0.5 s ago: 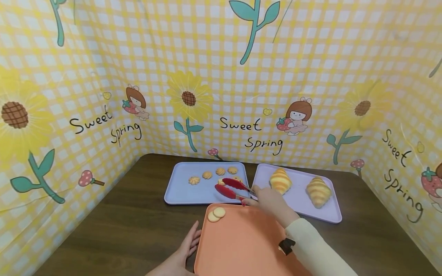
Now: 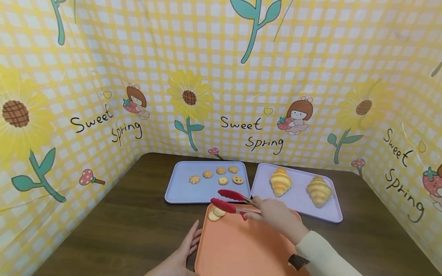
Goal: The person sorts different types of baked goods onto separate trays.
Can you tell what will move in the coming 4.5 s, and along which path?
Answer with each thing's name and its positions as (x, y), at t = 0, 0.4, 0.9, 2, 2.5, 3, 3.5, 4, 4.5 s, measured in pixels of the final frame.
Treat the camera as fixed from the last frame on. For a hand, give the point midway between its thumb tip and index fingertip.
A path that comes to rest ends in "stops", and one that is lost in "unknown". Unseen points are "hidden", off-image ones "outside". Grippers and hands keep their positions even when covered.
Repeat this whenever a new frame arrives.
red-tipped metal tongs: (238, 205) (241, 214) (242, 217) (243, 216) (241, 218) (240, 218) (240, 215) (235, 205) (228, 199)
pale round cookie: (220, 212) (220, 212) (220, 212) (220, 212) (220, 212) (219, 209) (218, 206) (213, 199) (208, 193)
right hand: (243, 211) (244, 220) (243, 222) (245, 221) (242, 227) (242, 227) (240, 219) (237, 213) (229, 206)

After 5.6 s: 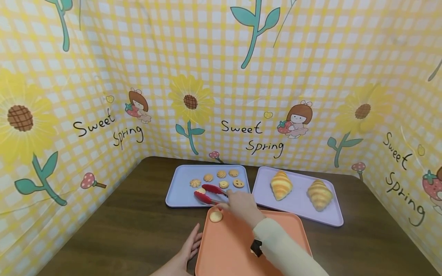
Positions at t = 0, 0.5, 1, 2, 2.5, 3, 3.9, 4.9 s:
red-tipped metal tongs: (218, 197) (221, 193) (225, 192) (234, 208) (239, 222) (239, 221) (239, 220) (232, 208)
pale round cookie: (200, 192) (204, 187) (208, 186) stops
pale round cookie: (215, 216) (215, 216) (215, 216) (215, 216) (215, 216) (215, 216) (216, 214) (208, 201)
right hand: (216, 200) (217, 196) (222, 197) (236, 215) (240, 224) (238, 224) (238, 223) (235, 214)

